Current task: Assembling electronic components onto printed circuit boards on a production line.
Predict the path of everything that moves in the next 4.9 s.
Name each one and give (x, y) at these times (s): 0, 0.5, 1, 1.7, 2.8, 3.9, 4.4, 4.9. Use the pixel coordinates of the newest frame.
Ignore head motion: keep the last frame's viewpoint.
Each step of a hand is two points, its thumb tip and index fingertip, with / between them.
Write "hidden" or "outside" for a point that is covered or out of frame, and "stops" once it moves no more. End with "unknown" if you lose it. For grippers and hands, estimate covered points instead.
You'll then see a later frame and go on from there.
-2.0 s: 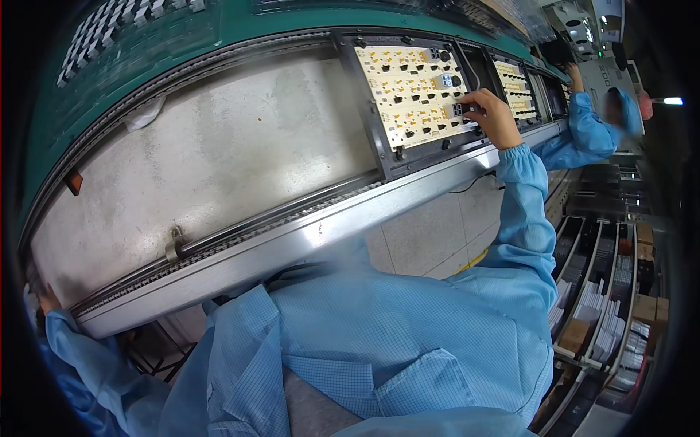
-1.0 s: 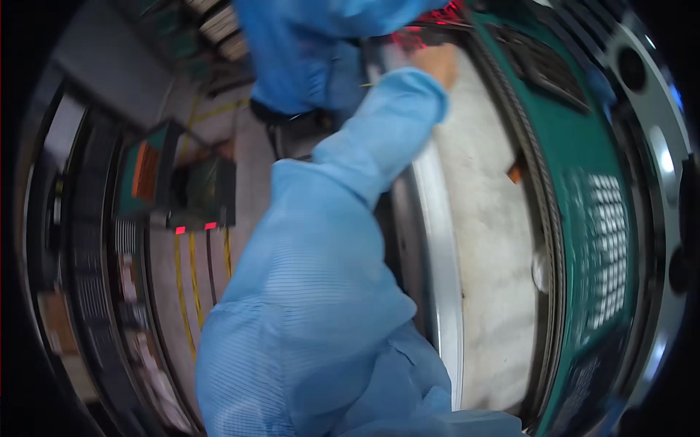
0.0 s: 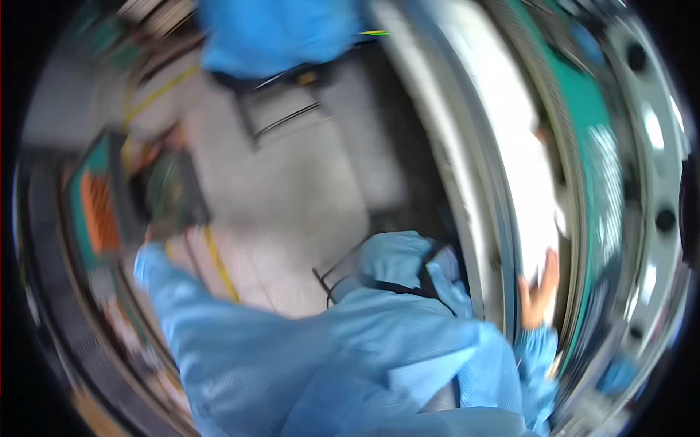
black carrier with cream circuit board: hidden hidden hidden hidden hidden hidden (673, 254) (652, 169)
white two-digit display module: hidden hidden hidden (618, 310) (603, 321) (598, 337) (605, 287) (595, 135)
left hand: (188, 211)/(180, 215) (297, 261)/(276, 249) (308, 162)/(277, 143) (614, 314)/(621, 311) (602, 325)/(605, 317) (595, 340)/(599, 334) (601, 289)/(611, 281) (592, 148)/(595, 130)
right hand: (520, 278)/(550, 252) (532, 367)/(562, 345) (558, 366)/(583, 341) (612, 311)/(617, 310) (592, 341)/(600, 335) (542, 417)/(543, 422) (531, 423)/(534, 424) (525, 430)/(524, 431)

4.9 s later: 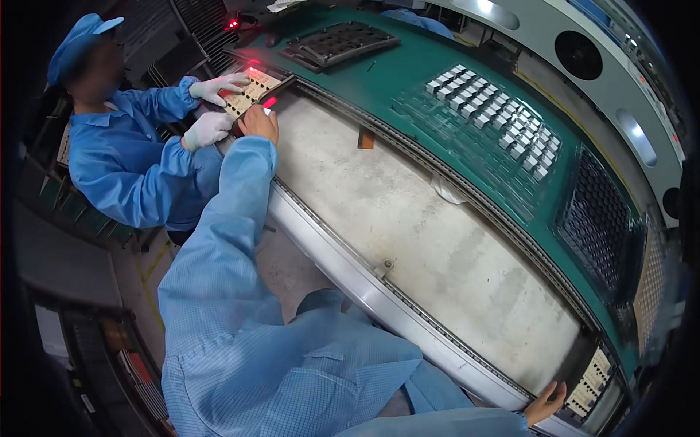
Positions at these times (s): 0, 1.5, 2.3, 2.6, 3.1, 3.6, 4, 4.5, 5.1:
black carrier with cream circuit board: (249, 92) (267, 65) (264, 82) (284, 100) (449, 214) stops
white two-digit display module: (267, 110) (268, 89) (264, 102) (284, 130) (414, 194) (436, 187) (446, 197) (454, 204) (503, 233)
round black buzzer: hidden hidden hidden hidden hidden (540, 246) (535, 245) (537, 245) (521, 223)
left hand: (276, 115)/(264, 109) (275, 85)/(264, 85) (276, 101)/(264, 96) (302, 130)/(291, 121) (435, 194)/(441, 181) (447, 176)/(456, 164) (458, 185)/(464, 174) (477, 193)/(480, 186) (484, 107)/(489, 104)
right hand: (558, 382)/(565, 383) (556, 366)/(563, 367) (580, 257)/(585, 247) (581, 194)/(583, 186) (595, 210)/(596, 201) (541, 248)/(541, 241) (536, 248)/(535, 241) (536, 250)/(536, 242) (520, 233)/(523, 219)

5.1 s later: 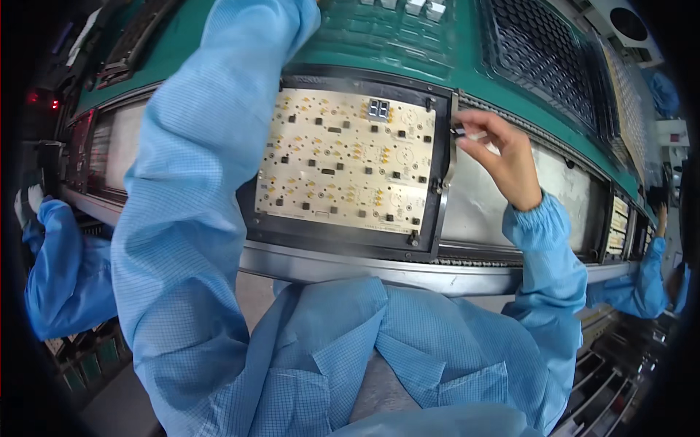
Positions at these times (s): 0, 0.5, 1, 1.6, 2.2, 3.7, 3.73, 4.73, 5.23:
white two-digit display module: hidden (368, 136) (376, 164) (416, 184) (436, 166) (520, 179) stops
white two-digit display module: hidden hidden hidden hidden hidden (462, 206) (459, 209) (489, 208) (502, 208)
round black buzzer: (458, 130) (405, 122) (410, 132) (441, 160) (536, 157) stops
round black buzzer: hidden hidden hidden hidden hidden (510, 168) (508, 169) (527, 177) (529, 181)
left hand: outside (367, 149)/(377, 119) (373, 163)/(382, 150) (416, 183)/(414, 168) (418, 157)/(423, 136) (440, 210)/(449, 191) (439, 211)/(447, 192) (480, 188)/(487, 176) (447, 169)/(453, 154)
right hand: (463, 142)/(459, 118) (428, 130)/(418, 112) (434, 133)/(433, 115) (447, 146)/(458, 132) (552, 88)/(549, 78) (501, 174)/(498, 148) (499, 175)/(496, 150) (519, 182)/(518, 161) (527, 185)/(526, 169)

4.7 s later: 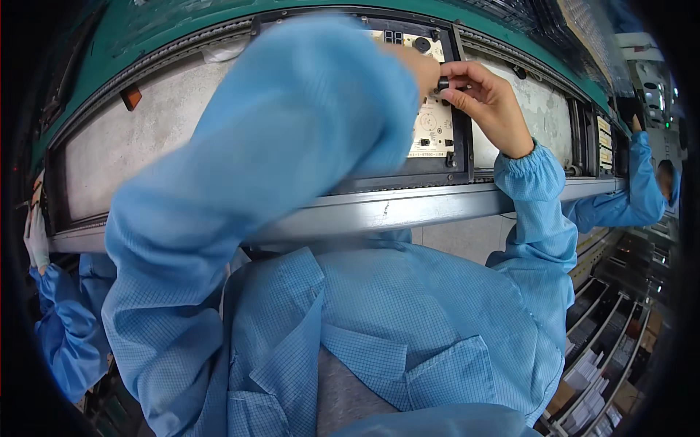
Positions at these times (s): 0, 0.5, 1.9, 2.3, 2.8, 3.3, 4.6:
white two-digit display module: (396, 128) (415, 125) stops
round black buzzer: hidden hidden outside outside (462, 122) (478, 128) (471, 134)
left hand: (399, 114)/(403, 98) (345, 102)/(350, 85) (303, 124)/(312, 116) (295, 127)/(306, 116) (291, 120)/(304, 106) (290, 120)/(302, 106) (277, 136)/(287, 124)
right hand: (445, 97)/(438, 75) (460, 100)/(453, 82) outside (433, 0)/outside (467, 133)/(465, 112) (481, 138)/(480, 120) (490, 49)/(493, 36)

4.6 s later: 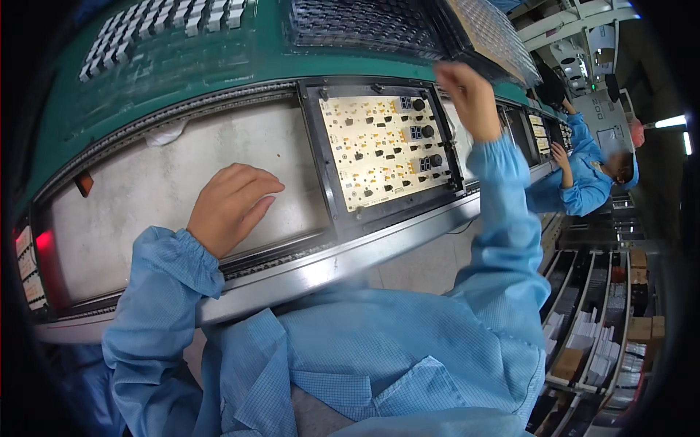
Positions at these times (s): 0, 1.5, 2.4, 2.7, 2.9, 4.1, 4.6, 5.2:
white two-digit display module: hidden hidden (177, 146) (203, 143) (216, 140) (287, 119) stops
white two-digit display module: hidden hidden hidden hidden hidden hidden (204, 152) (275, 169)
round black buzzer: hidden hidden hidden (407, 25) (391, 46) (266, 127) (271, 122) (304, 117)
left hand: (266, 201)/(275, 187) (171, 20)/(177, 10) (165, 155)/(170, 123) (187, 156)/(189, 132) (195, 152)/(197, 132) (149, 49)/(154, 36) (193, 173)/(187, 142) (264, 182)/(262, 165)
right hand: (440, 80)/(440, 68) (452, 30)/(454, 23) (446, 17)/(449, 11) (410, 27)/(406, 16) (389, 49)/(381, 36) (258, 133)/(246, 120) (253, 131)/(251, 118) (291, 128)/(296, 113)

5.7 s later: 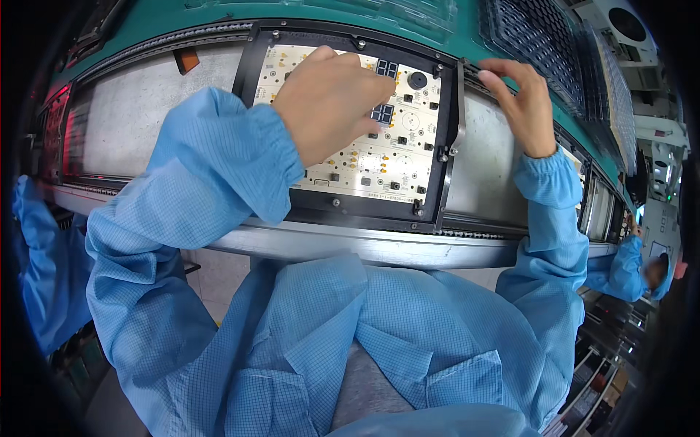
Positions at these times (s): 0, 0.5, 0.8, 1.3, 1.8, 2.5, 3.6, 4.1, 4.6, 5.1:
white two-digit display module: (382, 114) (398, 108) (408, 104) stops
white two-digit display module: hidden hidden hidden outside (414, 113) (409, 155) (492, 182) stops
round black buzzer: hidden hidden hidden (524, 12) (475, 72) (452, 114) (491, 140) (499, 154) (501, 146) (496, 149)
left hand: (369, 116)/(376, 101) (399, 104)/(391, 89) outside outside (384, 120)/(404, 89) (387, 162)/(399, 144) outside unknown
right hand: (485, 77)/(487, 64) (550, 29)/(553, 19) (546, 24)/(551, 19) (526, 7)/(537, 12) (491, 79)/(487, 59) (468, 134)/(465, 110) (509, 152)/(511, 132) (509, 159)/(509, 141) (517, 159)/(518, 136) (567, 66)/(571, 60)

